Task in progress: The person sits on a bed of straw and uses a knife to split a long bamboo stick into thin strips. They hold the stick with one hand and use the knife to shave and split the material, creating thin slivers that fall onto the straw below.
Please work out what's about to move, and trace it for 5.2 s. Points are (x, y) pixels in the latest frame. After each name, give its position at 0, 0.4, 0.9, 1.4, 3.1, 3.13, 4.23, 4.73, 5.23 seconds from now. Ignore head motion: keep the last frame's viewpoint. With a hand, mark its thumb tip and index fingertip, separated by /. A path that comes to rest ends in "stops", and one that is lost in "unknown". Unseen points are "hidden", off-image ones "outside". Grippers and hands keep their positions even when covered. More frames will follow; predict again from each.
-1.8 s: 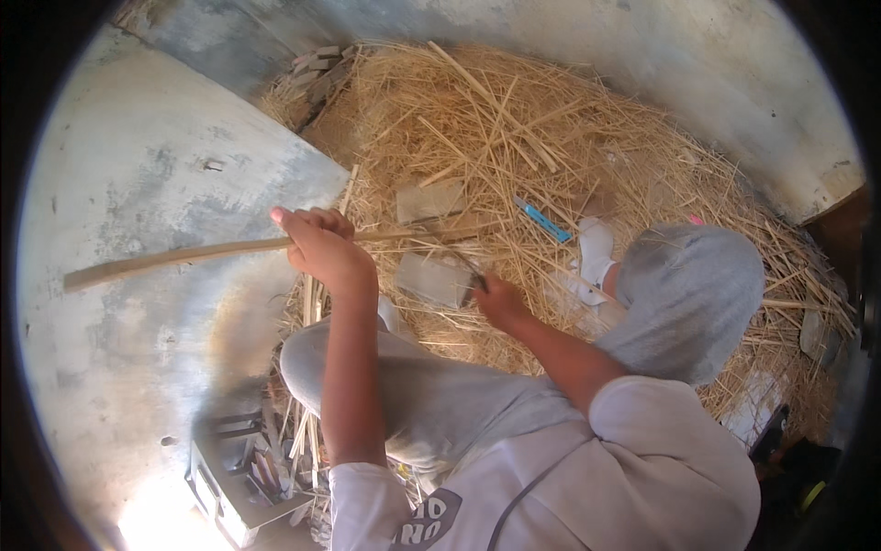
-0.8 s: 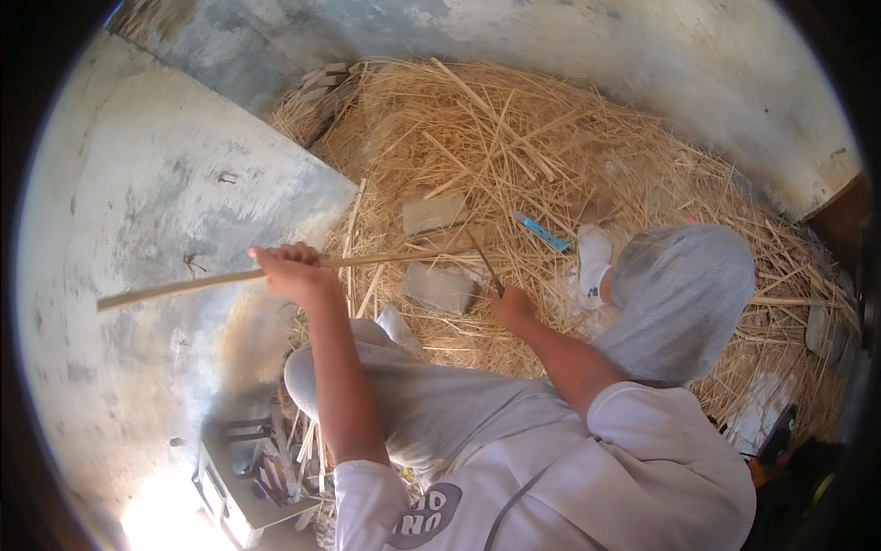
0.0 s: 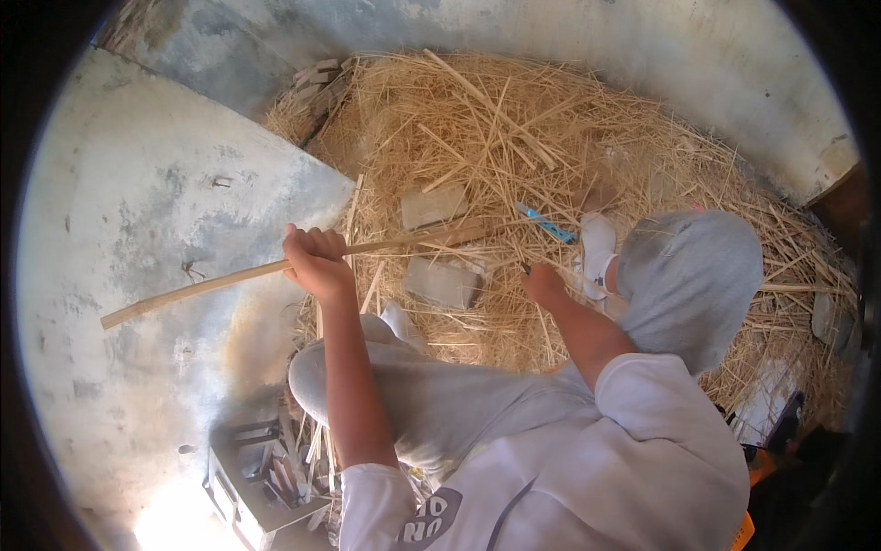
long bamboo strip: (348, 251) (344, 249) (309, 267) (302, 271) (314, 188) (318, 187) (467, 251) (411, 236) (393, 223)
large black knife: (523, 264) (479, 255) (521, 257) (500, 256) (508, 268) stops
blue utility knife: (545, 223) (545, 223) (545, 223) (545, 223) (574, 26) (577, 24) (534, 9) (424, 212) (395, 242)
left hand: (287, 231)/(304, 264) (274, 229)/(296, 264) (225, 254)/(248, 287) (213, 277)/(236, 300) (232, 317)/(248, 314) (235, 314)/(252, 312) (462, 288)/(469, 297) (423, 250)/(438, 247) (399, 240)/(419, 237)
right hand: (521, 281)/(532, 286) (487, 274)/(493, 284) (518, 267)/(528, 274) (503, 272)/(513, 282) (528, 22)/(523, 41) (527, 19)/(523, 38) (479, 13)/(492, 22) (432, 196)/(445, 178) (420, 223)/(442, 199)

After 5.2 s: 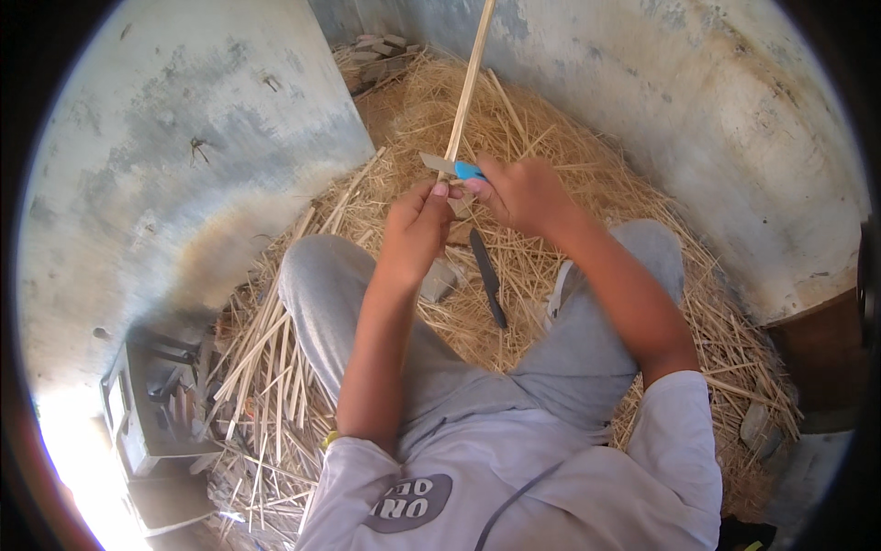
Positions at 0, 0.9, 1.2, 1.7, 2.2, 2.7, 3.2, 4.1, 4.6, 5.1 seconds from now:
long bamboo strip: (445, 174) (433, 189) (440, 190) (437, 189) (450, 214) (452, 205) (502, 239) (504, 245) (470, 222) (507, 242)
blue utility knife: (474, 172) (464, 177) (467, 183) (483, 128) (543, 126) (490, 161) (596, 86) (598, 101) (520, 159) (602, 90)
left hand: (445, 188)/(459, 196) (431, 198)/(444, 212) (438, 196)/(445, 205) (445, 207)/(446, 217) (450, 229)/(456, 235) (453, 218)/(453, 229) (495, 250)/(495, 256) (505, 261)/(497, 266) (462, 232)/(471, 253) (498, 249)/(503, 271)
right hand: (469, 183)/(490, 176) (459, 191)/(483, 181) (464, 196)/(477, 196) (498, 132)/(503, 137) (537, 143)/(543, 146) (501, 163)/(506, 164) (578, 99)/(586, 109) (602, 114)/(608, 118) (523, 164)/(533, 164) (593, 107)/(601, 116)

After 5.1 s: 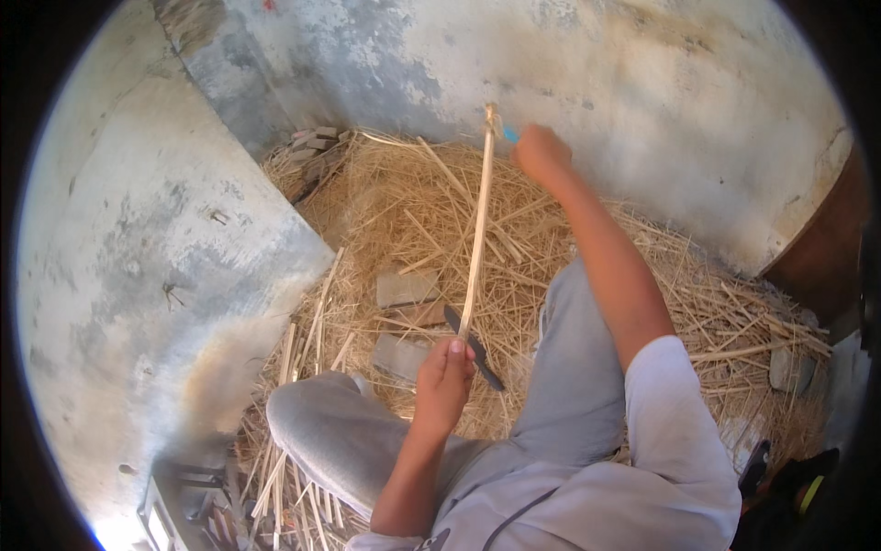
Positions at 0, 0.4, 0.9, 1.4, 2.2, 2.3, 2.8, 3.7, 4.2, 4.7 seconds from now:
long bamboo strip: (464, 331) (429, 323) (483, 339) (407, 329) (443, 345) (428, 344) (429, 347) (407, 343) (428, 332) (421, 317)
blue utility knife: (515, 136) (457, 236) (522, 147) (432, 278) (465, 179) (451, 191) (446, 224) (427, 322) (444, 222) (440, 216)
left hand: (456, 341)/(469, 358) (432, 335)/(439, 359) (478, 355)/(485, 375) (412, 344)/(422, 357) (445, 364)/(451, 370) (437, 360)/(442, 365) (438, 365)/(431, 371) (411, 351)/(408, 356) (430, 348)/(430, 355) (423, 347)/(433, 369)
right hand: (513, 156)/(523, 162) (463, 239)/(471, 234) (525, 162)/(532, 166) (450, 277)/(452, 273) (470, 196)/(478, 198) (461, 211)/(467, 211) (462, 234)/(469, 232) (446, 324)/(450, 321) (458, 233)/(463, 233) (453, 230)/(459, 230)

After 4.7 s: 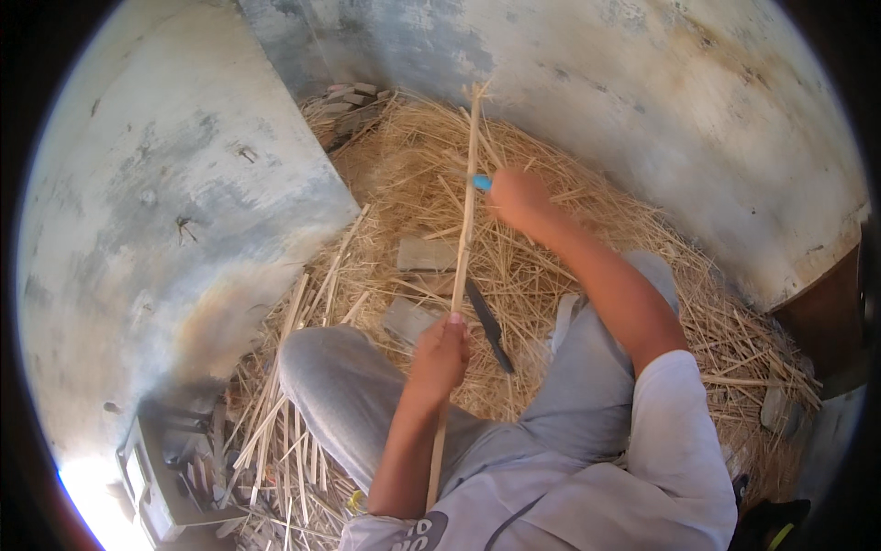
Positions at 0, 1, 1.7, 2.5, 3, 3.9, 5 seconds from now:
long bamboo strip: (460, 282) (485, 278) (505, 271) (527, 283) (478, 273) (464, 293) (496, 329)
blue utility knife: (489, 185) (513, 186) (555, 142) (577, 135) (505, 205) (498, 227) (570, 165)
left hand: (456, 314)/(462, 338) (472, 325)/(475, 358) (479, 333)/(477, 369) (499, 346)/(492, 380) (469, 334)/(465, 370) (465, 337)/(466, 357) (487, 376)/(476, 390)
right hand: (500, 201)/(506, 203) (517, 200)/(527, 205) (549, 165)/(554, 169) (575, 155)/(578, 163) (527, 207)/(536, 211) (516, 230)/(522, 229) (574, 177)/(578, 180)

